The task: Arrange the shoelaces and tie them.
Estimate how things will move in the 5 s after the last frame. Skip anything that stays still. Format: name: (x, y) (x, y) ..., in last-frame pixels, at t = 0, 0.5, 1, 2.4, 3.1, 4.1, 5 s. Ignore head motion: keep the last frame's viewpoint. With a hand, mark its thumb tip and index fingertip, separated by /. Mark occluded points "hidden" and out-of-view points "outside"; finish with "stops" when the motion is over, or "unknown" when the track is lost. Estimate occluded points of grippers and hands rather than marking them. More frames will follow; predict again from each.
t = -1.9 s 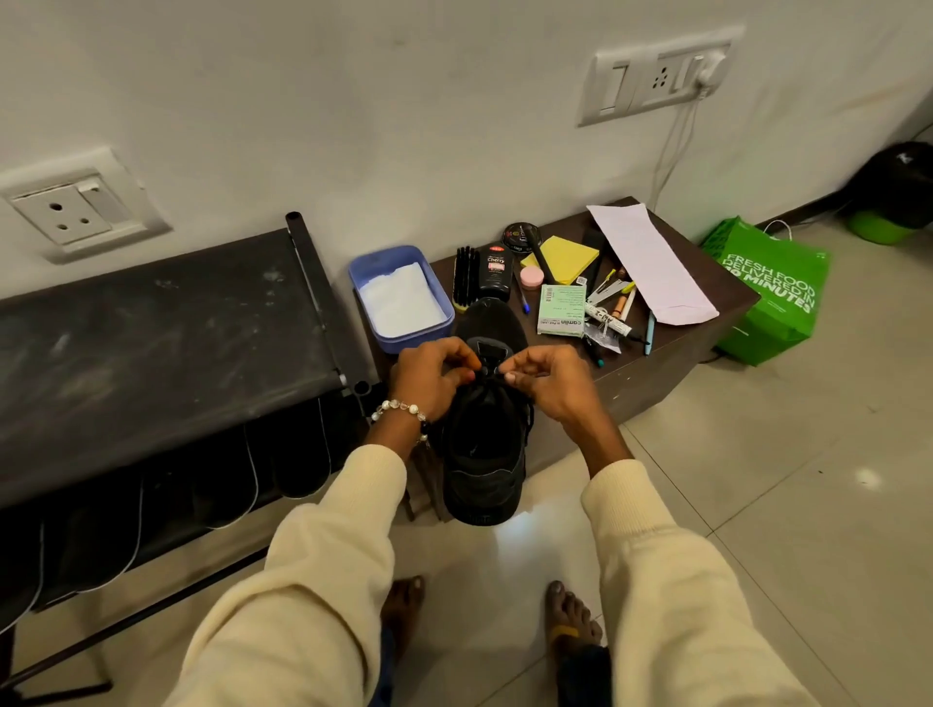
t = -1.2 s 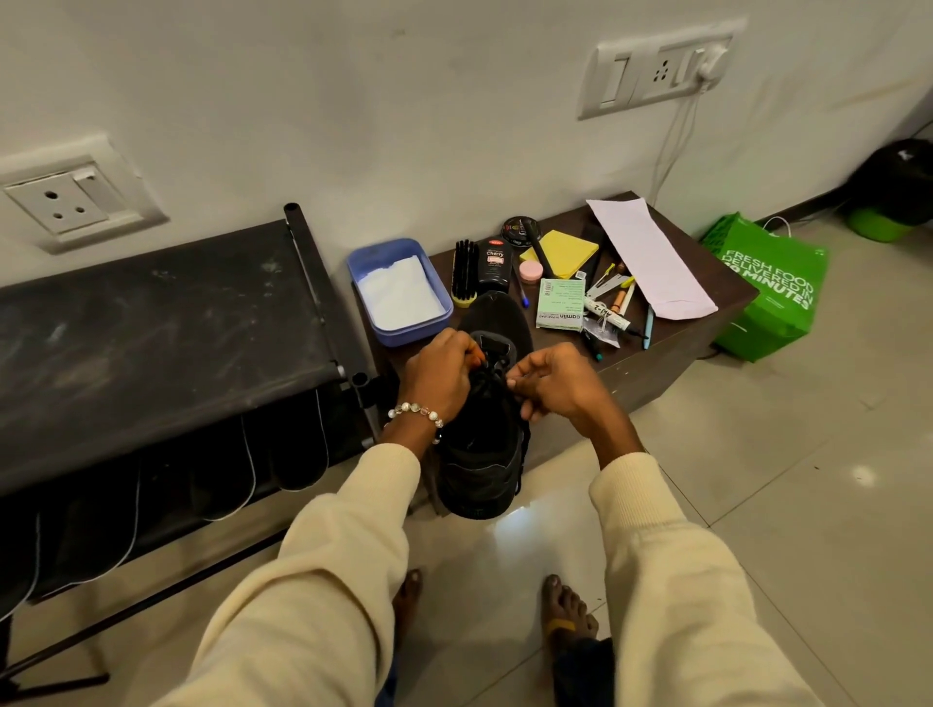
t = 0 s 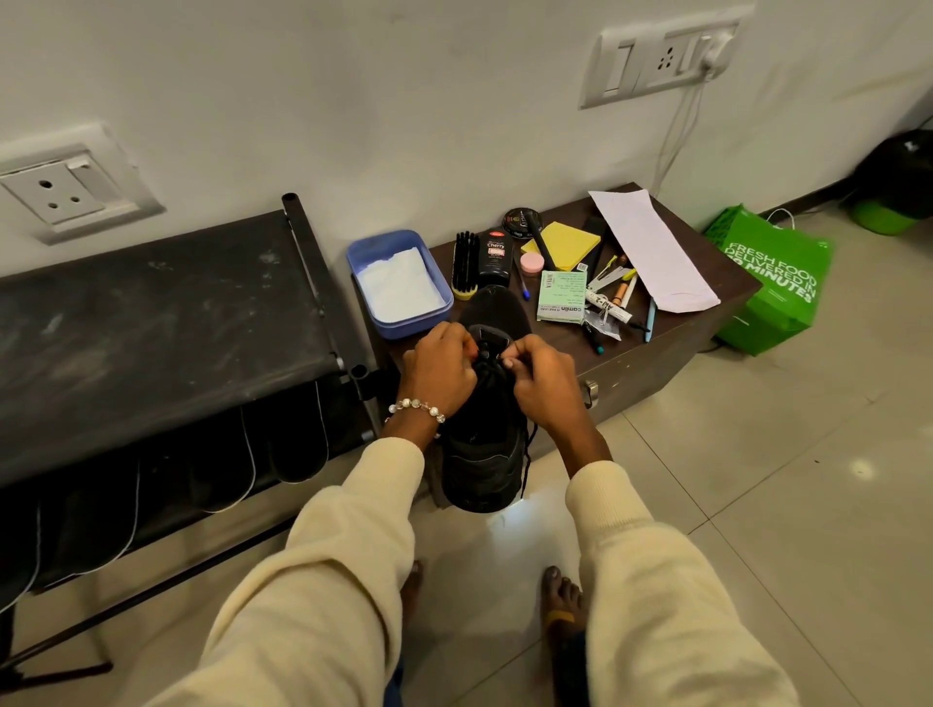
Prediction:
left hand: (463, 350)/(470, 352) (471, 347)/(475, 346) (472, 345)/(470, 347) (472, 364)/(472, 354) (481, 369)/(492, 358) (474, 362)/(489, 359) (463, 353)/(472, 352)
right hand: (516, 365)/(504, 361) (513, 365)/(503, 366) (505, 361)/(501, 357) (510, 373)/(508, 375) (518, 383)/(511, 387) (513, 376)/(505, 374) (510, 364)/(502, 358)

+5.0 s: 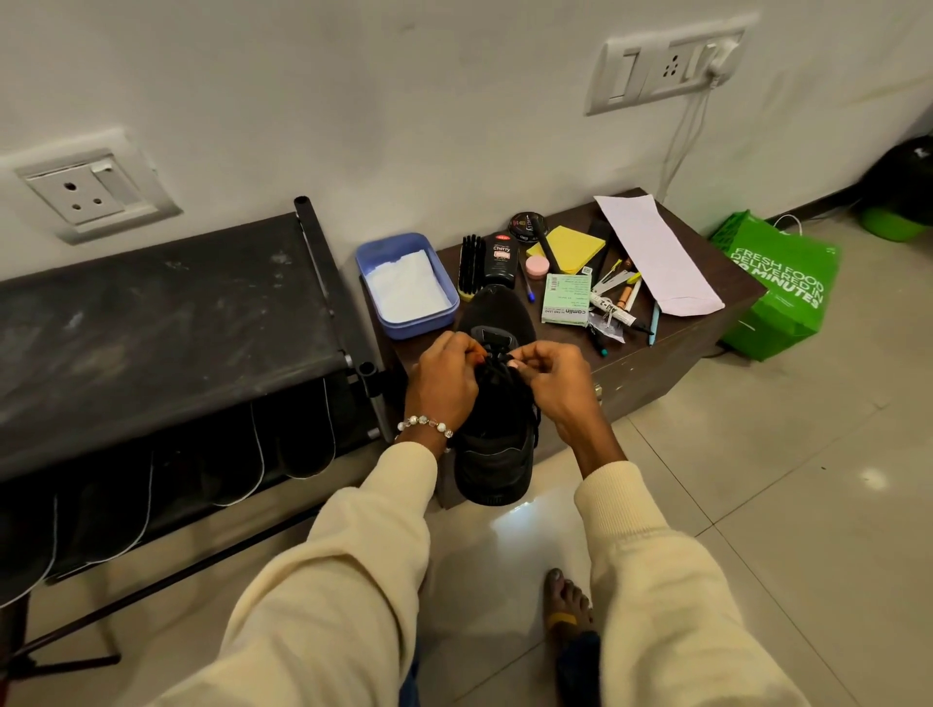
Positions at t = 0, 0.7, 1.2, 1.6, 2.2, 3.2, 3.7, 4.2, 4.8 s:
black lace of the black sneaker: (497, 361) (500, 365) (501, 368) (497, 363) (499, 360) (530, 254) (552, 124) (585, 30) (606, 50)
left hand: (467, 353)/(476, 352) (465, 353)/(471, 351) (479, 365)/(486, 359) (456, 350)/(463, 353) (459, 335)/(465, 346) (487, 187)/(504, 196) outside outside outside
right hand: (513, 364)/(505, 358) (521, 368)/(517, 367) (513, 372)/(510, 372) (529, 367)/(516, 372) (531, 371)/(525, 371) (561, 266)/(552, 273) outside outside outside

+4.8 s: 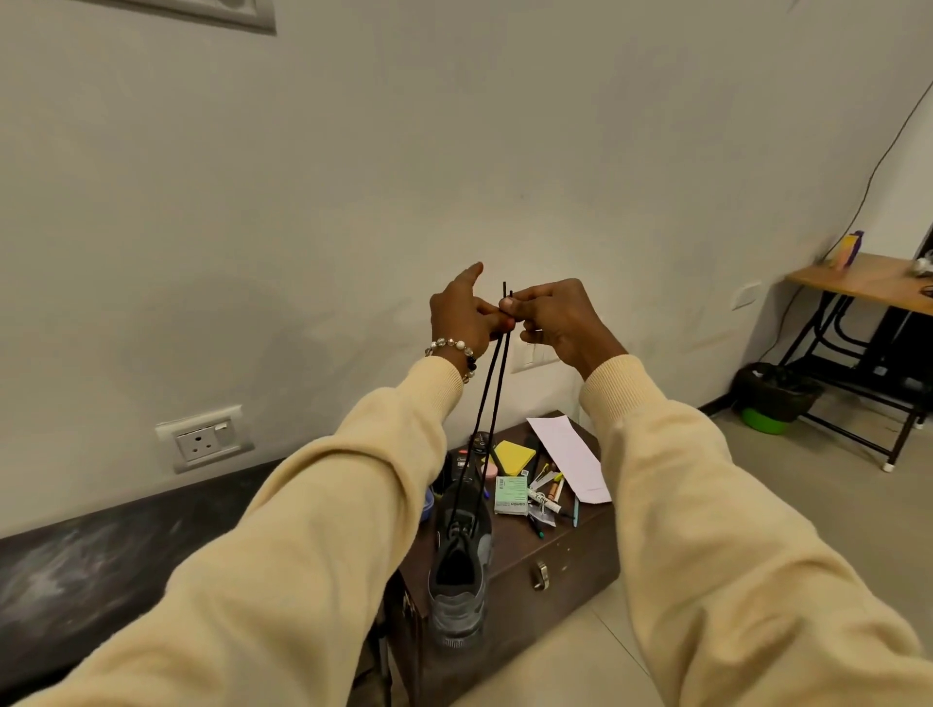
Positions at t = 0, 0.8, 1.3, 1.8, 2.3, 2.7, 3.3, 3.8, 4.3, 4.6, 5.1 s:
black lace of the black sneaker: (488, 401) (473, 413) (464, 427) (457, 466) (476, 474) (457, 504) (454, 533) stops
left hand: (504, 317)/(474, 269) (484, 383)/(486, 371) (475, 380)/(488, 373) (425, 469)/(437, 472) (459, 479)/(465, 475) (455, 477)/(461, 473) (438, 540)/(443, 545) (447, 560)/(447, 556) (444, 561)/(424, 538) (444, 561)/(423, 560) (462, 582)/(441, 584)
right hand: (501, 302)/(507, 302) (523, 428)/(523, 429) (460, 443)/(450, 438) (466, 427)/(465, 435) (511, 477)/(502, 472) (465, 515)/(465, 515) (474, 533)/(466, 537) (470, 557)/(461, 557) (465, 563)/(467, 548) (462, 564)/(494, 556) (473, 578)/(484, 563)

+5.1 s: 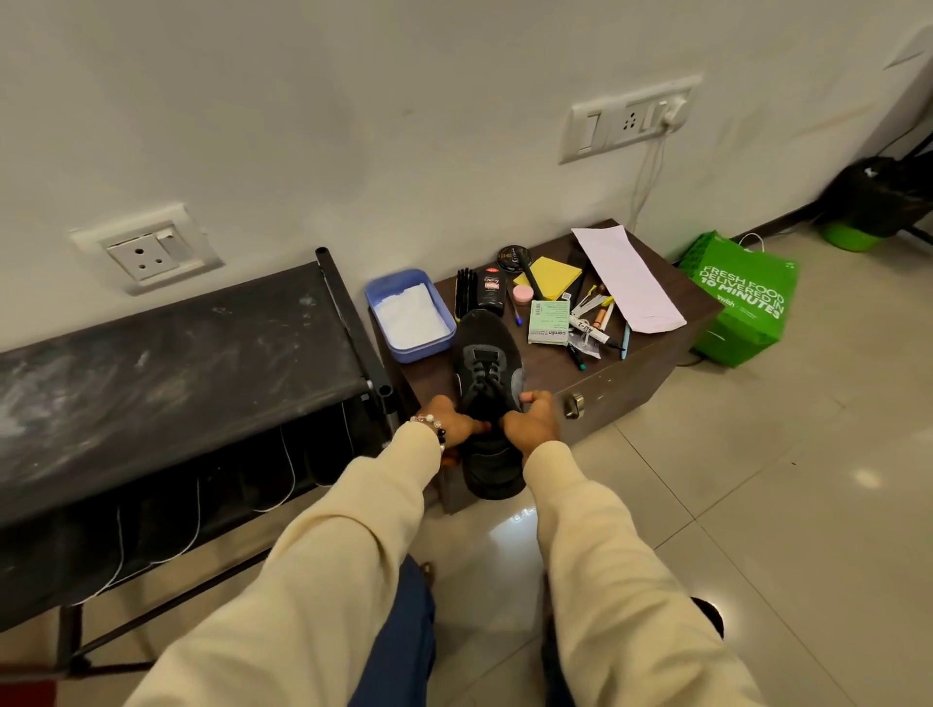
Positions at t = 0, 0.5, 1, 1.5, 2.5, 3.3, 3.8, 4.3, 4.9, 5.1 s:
black sneaker: (490, 402) (621, 481) (899, 669) outside outside hidden hidden hidden hidden hidden
black lace of the black sneaker: (487, 375) (613, 428) (907, 633) outside hidden hidden hidden hidden hidden hidden
left hand: (493, 426)/(468, 425) (614, 487)/(563, 485) (891, 698)/(825, 678) outside (772, 691)/(787, 704) (131, 651)/(169, 619) outside outside outside outside
right hand: (505, 421)/(518, 403) (615, 514)/(644, 480) outside/(911, 696) outside outside/(769, 706) (322, 572)/(278, 574) outside outside outside outside

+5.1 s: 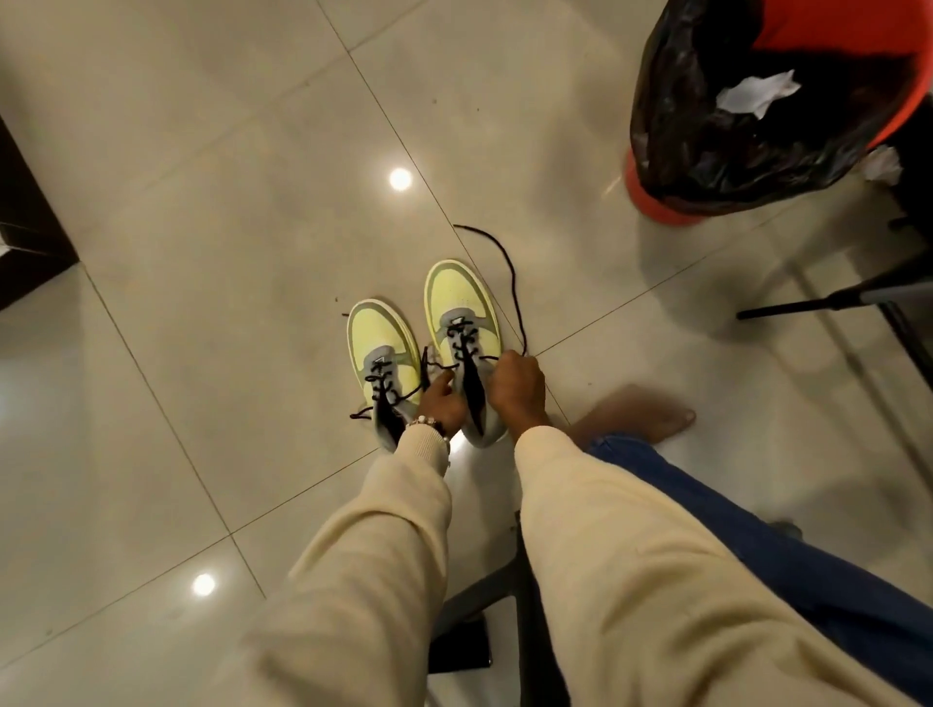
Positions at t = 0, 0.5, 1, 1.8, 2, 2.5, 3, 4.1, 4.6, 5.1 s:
yellow and grey sneaker: (466, 351) (468, 351) (487, 361) hidden hidden hidden hidden outside stops
black lace of the yellow sneaker: (465, 341) (465, 341) (481, 323) hidden hidden hidden hidden outside outside outside
left hand: (463, 403)/(450, 375) (469, 419)/(466, 399) (484, 372)/(461, 363) unknown
right hand: (493, 367)/(500, 367) (476, 388)/(501, 377) (513, 367)/(528, 353) unknown

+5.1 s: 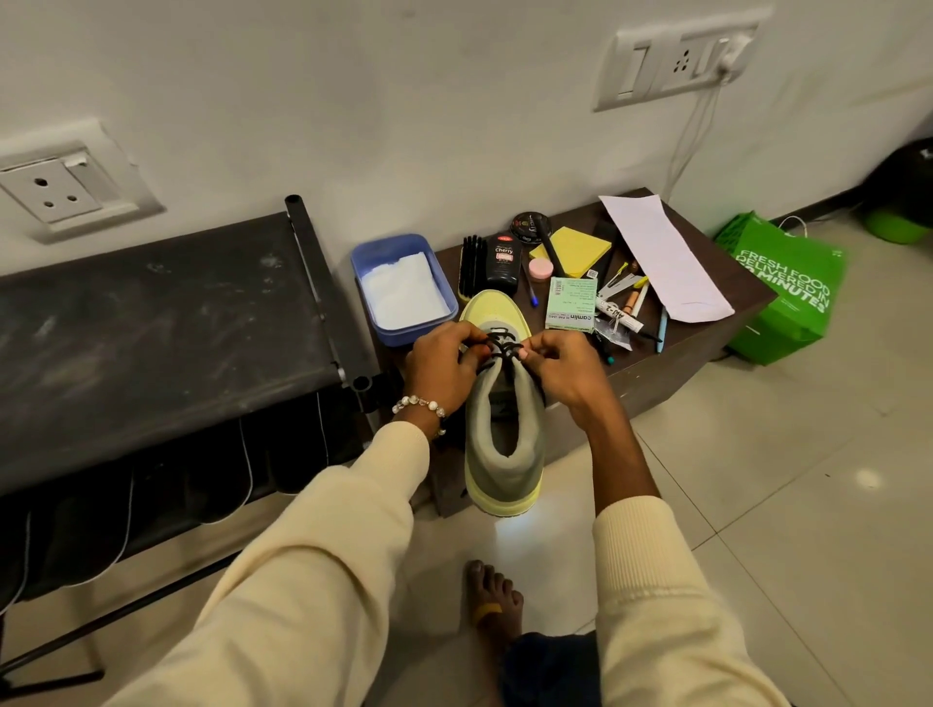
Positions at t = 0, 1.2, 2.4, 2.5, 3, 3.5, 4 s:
left hand: (483, 344)/(484, 335) (483, 346)/(483, 347) (478, 339)/(473, 339) (476, 337)/(471, 339) (488, 365)/(481, 360) (484, 356)/(479, 350) (460, 360)/(454, 360)
right hand: (516, 348)/(513, 354) (528, 349)/(525, 358) (529, 341)/(531, 357) (528, 342)/(527, 355) (523, 365)/(525, 370) (525, 357)/(526, 361) (536, 363)/(539, 377)

